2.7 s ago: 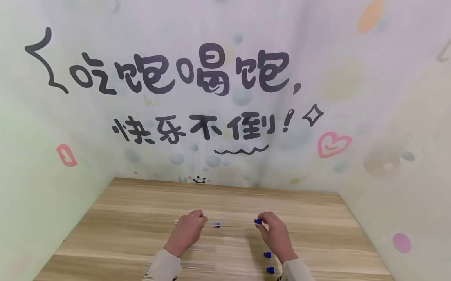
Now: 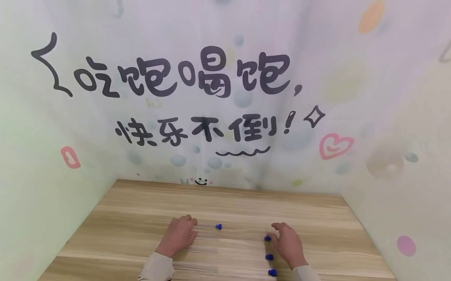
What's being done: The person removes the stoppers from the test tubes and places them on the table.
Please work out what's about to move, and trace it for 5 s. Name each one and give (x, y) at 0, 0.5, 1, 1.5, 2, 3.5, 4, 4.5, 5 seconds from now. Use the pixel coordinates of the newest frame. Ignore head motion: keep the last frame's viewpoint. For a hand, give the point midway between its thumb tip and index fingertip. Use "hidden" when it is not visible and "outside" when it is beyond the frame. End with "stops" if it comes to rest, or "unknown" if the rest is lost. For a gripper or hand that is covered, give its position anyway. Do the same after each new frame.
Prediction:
left hand: (194, 228) (197, 219) (204, 214) (203, 213) (201, 214) (191, 220) (187, 222) stops
right hand: (270, 230) (267, 220) (258, 214) (247, 213) (243, 215) (231, 222) stops

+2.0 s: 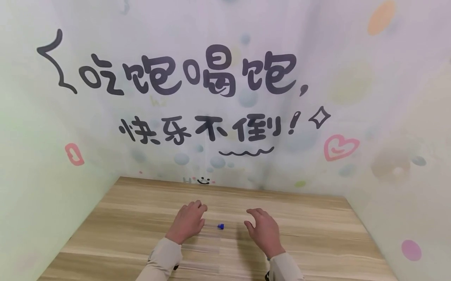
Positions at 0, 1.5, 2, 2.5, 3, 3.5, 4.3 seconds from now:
clear test tube: (200, 226) (200, 226) (200, 226) (200, 226) (201, 224) (203, 224) (209, 223)
blue stopper: (221, 226) (221, 226) (221, 226) (221, 226) (223, 225) (225, 224) (234, 223)
left hand: (203, 214) (194, 220) (189, 221) (187, 223) (190, 221) (190, 220) (198, 219)
right hand: (246, 216) (234, 222) (233, 221) (233, 221) (232, 221) (228, 223) (233, 225)

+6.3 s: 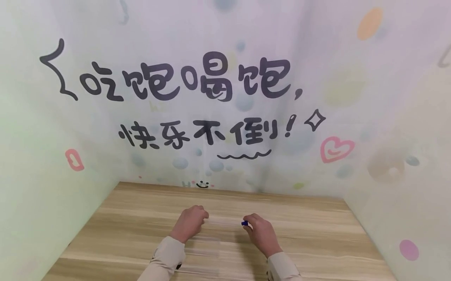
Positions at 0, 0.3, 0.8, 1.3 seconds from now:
clear test tube: (213, 221) (207, 219) (201, 218) (198, 221)
blue stopper: (245, 223) (252, 219) (261, 217) (268, 222)
left hand: (203, 220) (199, 218) (194, 218) (190, 219)
right hand: (243, 224) (251, 221) (260, 218) (267, 223)

